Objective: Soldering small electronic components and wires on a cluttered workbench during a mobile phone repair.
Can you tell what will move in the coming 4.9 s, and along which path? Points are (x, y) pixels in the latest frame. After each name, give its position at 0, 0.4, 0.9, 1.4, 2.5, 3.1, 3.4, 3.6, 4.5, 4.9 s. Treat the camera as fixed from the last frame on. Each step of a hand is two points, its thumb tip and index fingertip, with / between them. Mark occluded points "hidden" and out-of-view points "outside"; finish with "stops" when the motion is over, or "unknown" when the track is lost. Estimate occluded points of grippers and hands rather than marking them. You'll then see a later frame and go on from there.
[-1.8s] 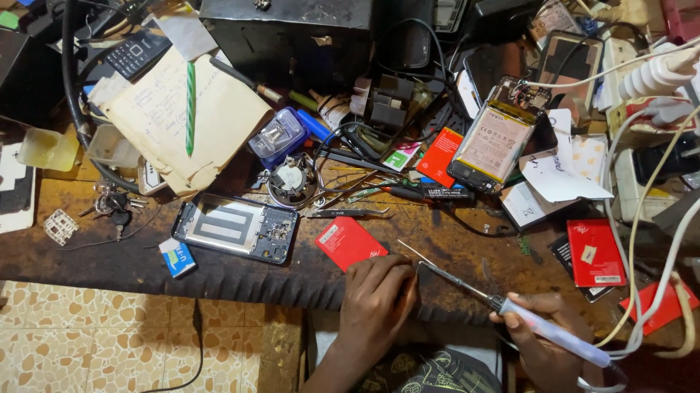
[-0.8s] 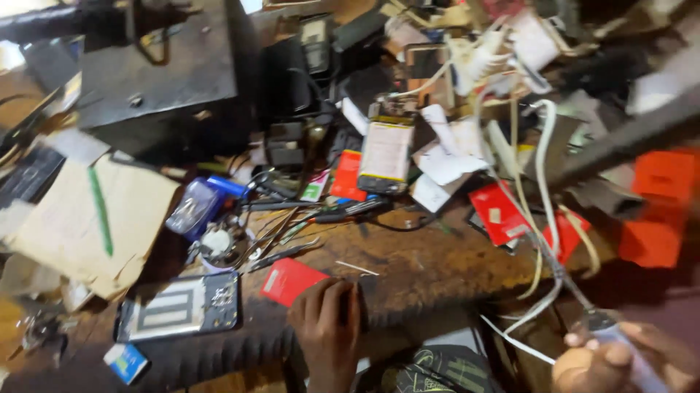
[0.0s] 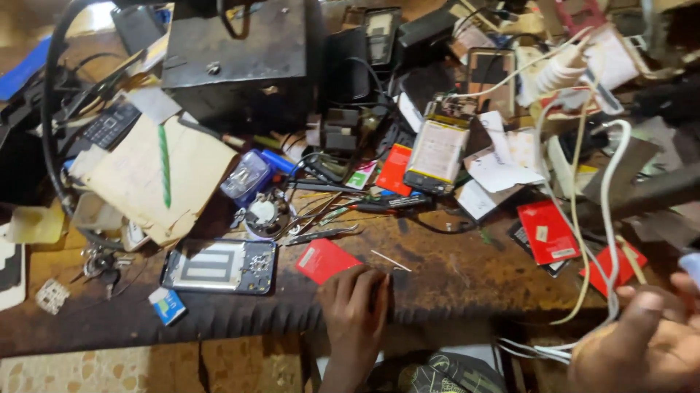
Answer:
short thin white-sheathed copper wire: (390, 260) (390, 260) (390, 260) (391, 262) (397, 256) (399, 258) (405, 263) (417, 270) (417, 290) (408, 289)
left hand: (387, 278)/(381, 274) (380, 279)/(376, 273) (361, 270)/(357, 264) (367, 273)/(370, 246) (374, 268)/(373, 251) (382, 269)/(380, 256) (386, 269)/(385, 263) (393, 276)/(392, 275) (399, 301)/(416, 281) (398, 297)/(409, 284)
right hand: (654, 299)/(666, 286) (420, 290)/(415, 274) (408, 276)/(400, 262) (423, 273)/(418, 267) (429, 272)/(423, 265) (415, 258)/(413, 253) (417, 259)/(414, 257) (430, 269)/(432, 262) (428, 290)/(422, 285) (432, 285)/(416, 278)

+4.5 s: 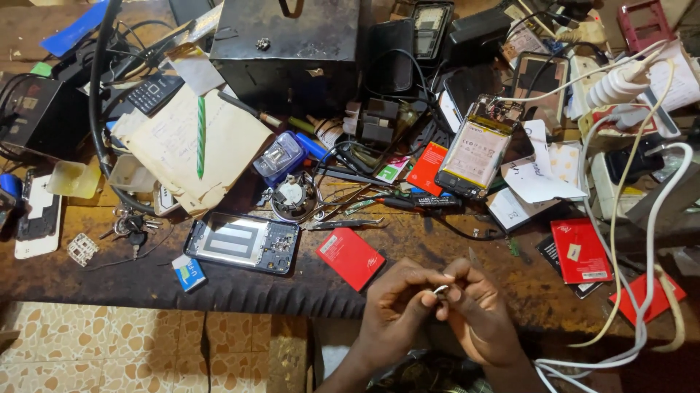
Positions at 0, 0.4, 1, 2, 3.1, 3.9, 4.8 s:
short thin white-sheathed copper wire: (441, 288) (432, 286) (432, 280) (429, 277) stops
left hand: (431, 294)/(447, 278) (429, 290)/(440, 279) (425, 289)/(434, 267) (415, 269)/(417, 267) (418, 275)/(421, 285) (416, 276)/(419, 281) (416, 269)/(418, 285)
right hand: (453, 289)/(446, 284) (459, 285)/(441, 276) (440, 286)/(441, 284) (447, 286)/(444, 291) (435, 291)/(436, 288) (435, 284)/(442, 273) (432, 280)/(432, 278)

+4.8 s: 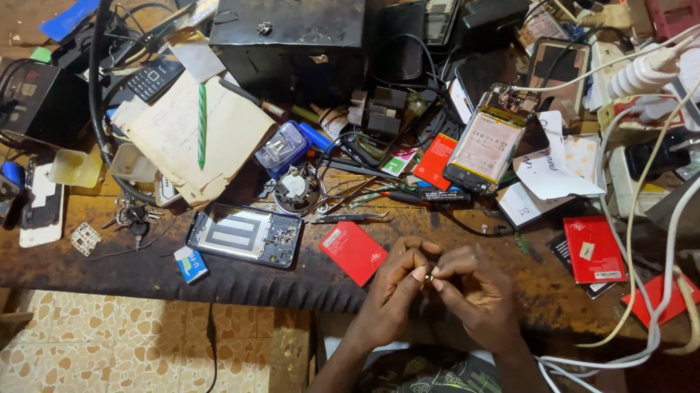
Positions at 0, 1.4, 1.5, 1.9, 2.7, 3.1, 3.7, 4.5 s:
left hand: (422, 269)/(423, 285) (430, 266)/(427, 283) (429, 265)/(430, 281) (429, 268)/(431, 281) (426, 266)/(428, 284) (431, 267)/(431, 284) (430, 269)/(430, 282) (419, 256)/(425, 270)
right hand: (437, 280)/(437, 278) (438, 280)/(442, 274) (438, 281)/(439, 277) (440, 279)/(441, 273) (442, 283)/(440, 280) (442, 282)/(440, 280) (448, 281)/(450, 260) (443, 278)/(441, 251)

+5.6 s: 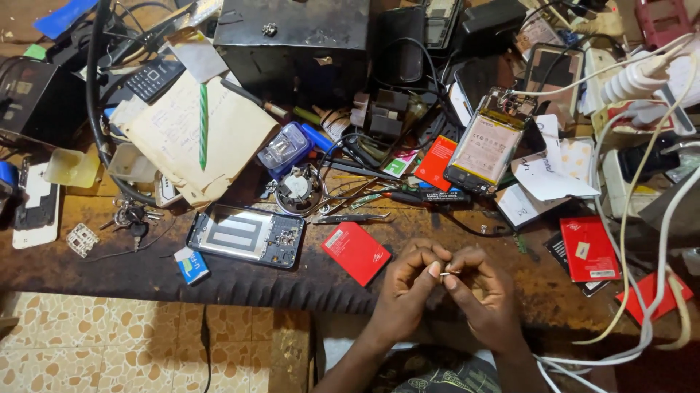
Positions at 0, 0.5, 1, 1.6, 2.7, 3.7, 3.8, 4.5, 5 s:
short thin white-sheathed copper wire: (444, 274) (444, 275) (443, 276) (448, 273) (448, 276) (447, 275) (447, 277) (448, 269) (434, 258)
left hand: (437, 266)/(447, 270) (437, 269)/(446, 276) (436, 269)/(445, 278) (452, 275)/(446, 273) (441, 267)/(439, 274) (442, 268)/(438, 275) (443, 266)/(439, 275) (443, 279)/(431, 267) (381, 275)/(368, 253)
right hand: (450, 277)/(450, 273) (463, 276)/(455, 268) (457, 275)/(452, 272) (463, 273)/(459, 272) (457, 277)/(459, 257) (460, 281)/(463, 256) (460, 281)/(463, 257) (462, 276)/(466, 258) (454, 261)/(461, 251)

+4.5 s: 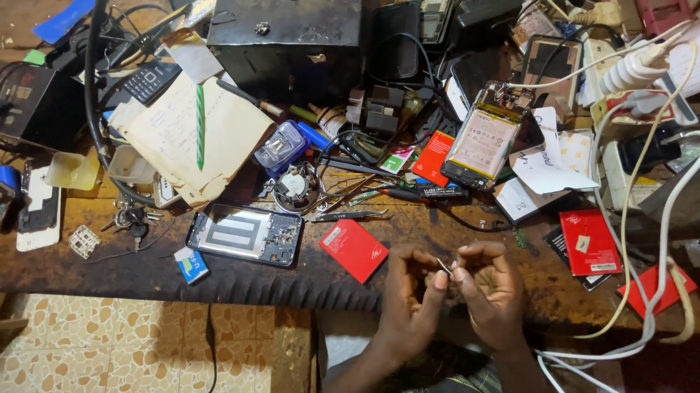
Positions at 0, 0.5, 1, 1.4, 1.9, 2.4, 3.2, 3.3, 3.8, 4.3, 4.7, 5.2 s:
short thin white-sheathed copper wire: (445, 265) (431, 254) (426, 251) (376, 257) (394, 249) (427, 254) stops
left hand: (438, 275)/(427, 264) (378, 272)/(364, 250) (372, 282)/(358, 248) (344, 277)/(346, 260) (378, 274)/(380, 250) (388, 271)/(387, 260) (429, 307)/(422, 306) (432, 325)/(423, 321) (394, 325)/(391, 304) (380, 296)/(386, 290) (391, 288)/(394, 283) (383, 295)/(386, 280)
right hand: (459, 272)/(463, 254) (451, 257)/(458, 247) (433, 268)/(431, 258) (377, 264)/(372, 249) (403, 255)/(401, 250) (458, 239)/(458, 235) (466, 270)/(474, 255) (477, 286)/(486, 271) (407, 294)/(395, 288) (414, 306)/(404, 292) (401, 324)/(405, 306) (409, 308)/(413, 307)

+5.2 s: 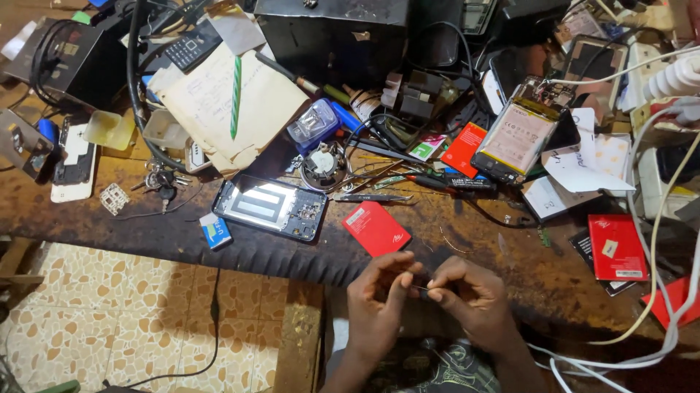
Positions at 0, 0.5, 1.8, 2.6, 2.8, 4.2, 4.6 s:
red phone battery: (375, 229) (375, 229) (376, 232) (393, 256) (396, 261) (404, 259) (403, 258)
left hand: (407, 276)/(410, 262) (408, 312)/(406, 303) (382, 272)/(385, 267) (364, 258)/(375, 265) (370, 256)/(375, 260) (382, 257)/(387, 267) (384, 259)/(386, 265)
right hand: (431, 291)/(435, 291) (409, 296)/(412, 303) (389, 269)/(393, 228) (424, 246)/(420, 223) (557, 163)/(536, 133) (490, 218)/(485, 204) (415, 276)/(413, 256)

